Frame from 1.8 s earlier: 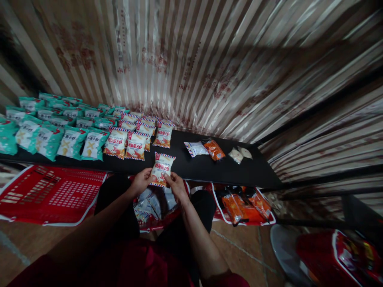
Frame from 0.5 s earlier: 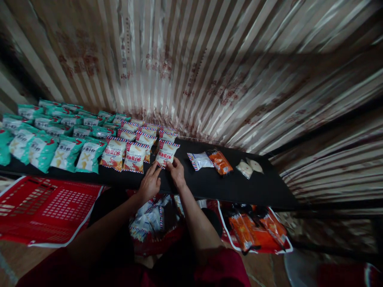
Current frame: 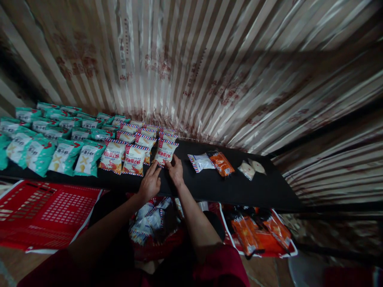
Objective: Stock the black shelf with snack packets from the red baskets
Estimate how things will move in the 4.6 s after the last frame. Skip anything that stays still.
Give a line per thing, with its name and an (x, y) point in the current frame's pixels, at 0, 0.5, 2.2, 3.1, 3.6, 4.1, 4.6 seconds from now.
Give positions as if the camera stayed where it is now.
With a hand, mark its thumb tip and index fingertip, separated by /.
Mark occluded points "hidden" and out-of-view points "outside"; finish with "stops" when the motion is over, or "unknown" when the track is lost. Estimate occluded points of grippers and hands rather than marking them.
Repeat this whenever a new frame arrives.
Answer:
left hand: (158, 178)/(162, 168) (157, 178)/(163, 166) (156, 176)/(161, 165) (161, 218)/(170, 212) (162, 225)/(168, 223) (162, 219)/(163, 220) (156, 209)/(157, 213)
right hand: (167, 161)/(171, 154) (165, 157)/(172, 149) (178, 148)/(173, 146) (175, 205)/(172, 201) (178, 218)/(180, 206) (173, 221)/(173, 209) (158, 231)/(155, 217)

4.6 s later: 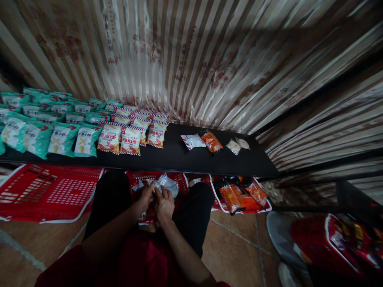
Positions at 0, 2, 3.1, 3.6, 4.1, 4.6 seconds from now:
striped-edge white and orange snack packet: (158, 189) (159, 190) (163, 182) (160, 181) (158, 177) (162, 164)
left hand: (155, 182)/(156, 186) (152, 182)/(155, 182) (156, 188)/(156, 186) (153, 189)/(151, 185) (150, 185)/(150, 180) (151, 175)/(151, 169)
right hand: (158, 198)/(155, 188) (160, 194)/(163, 183) (166, 184)/(165, 180) (164, 184)/(163, 177) (160, 183)/(160, 178) (162, 170)/(161, 168)

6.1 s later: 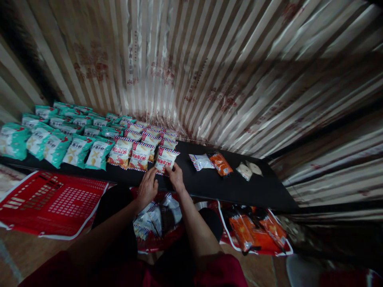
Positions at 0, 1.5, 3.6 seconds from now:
left hand: (155, 180)/(158, 169) (155, 187)/(160, 178) (159, 216)/(158, 215)
right hand: (167, 166)/(166, 163) (171, 174)/(174, 169) (165, 212)/(165, 216)

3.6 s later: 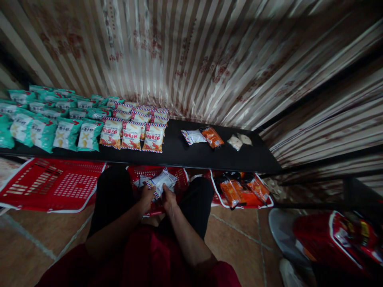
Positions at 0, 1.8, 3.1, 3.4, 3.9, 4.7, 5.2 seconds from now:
striped-edge white and orange snack packet: (157, 185) (160, 185) (157, 188) (157, 188) (160, 183) (162, 181) (164, 179)
left hand: (157, 187)/(156, 187) (158, 192)/(159, 183) (157, 188)/(159, 182) (156, 187)/(157, 179) (156, 180)/(156, 175) (162, 184)/(160, 178) (163, 180)/(161, 178)
right hand: (163, 183)/(163, 187) (164, 181)/(163, 186) (159, 190)/(158, 183) (160, 189)/(158, 185) (164, 185)/(161, 183) (168, 181)/(165, 183) (172, 182)/(166, 182)

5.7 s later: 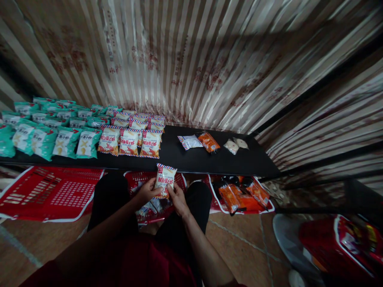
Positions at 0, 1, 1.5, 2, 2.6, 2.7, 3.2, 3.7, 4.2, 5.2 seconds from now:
striped-edge white and orange snack packet: (165, 181) (170, 167) (174, 161) (177, 157) (178, 149) (179, 145) (181, 130) (177, 124) (173, 124) (172, 125)
striped-edge snack packet with silvery white back: (190, 142) (190, 142) (190, 142) (190, 142) (196, 149) (196, 149) (198, 146) (198, 146) (198, 146) (196, 149)
left hand: (164, 189)/(162, 180) (169, 174)/(168, 169) (173, 166)/(172, 164) (177, 159)/(176, 157) (178, 152)/(176, 151) (178, 149)/(176, 146) (178, 135)/(176, 129) (175, 137)/(176, 130) (175, 136)/(175, 130) (186, 143)/(188, 139)
right hand: (168, 186)/(165, 183) (177, 170)/(173, 167) unknown

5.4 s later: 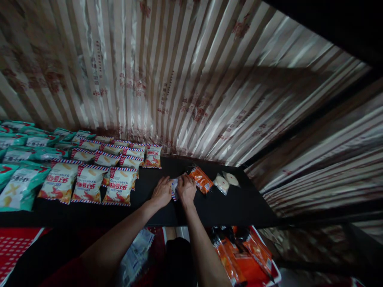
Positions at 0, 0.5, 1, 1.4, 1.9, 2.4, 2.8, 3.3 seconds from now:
striped-edge snack packet with silvery white back: (178, 188) (164, 198) (154, 204) (158, 212) (155, 217) (149, 226) (146, 229) (149, 227)
left hand: (169, 188)/(173, 181) (158, 213)/(160, 199) (147, 233)/(154, 210) (142, 230)/(145, 211) (137, 239)/(140, 217) (136, 250)/(141, 229) (133, 254)/(138, 236) (131, 256)/(136, 238)
right hand: (182, 178)/(181, 176) (167, 196)/(167, 190) (159, 208)/(159, 200) (178, 224)/(183, 209) (161, 229)/(165, 217) (159, 241)/(151, 229) (148, 254)/(142, 240) (148, 248)/(148, 240)

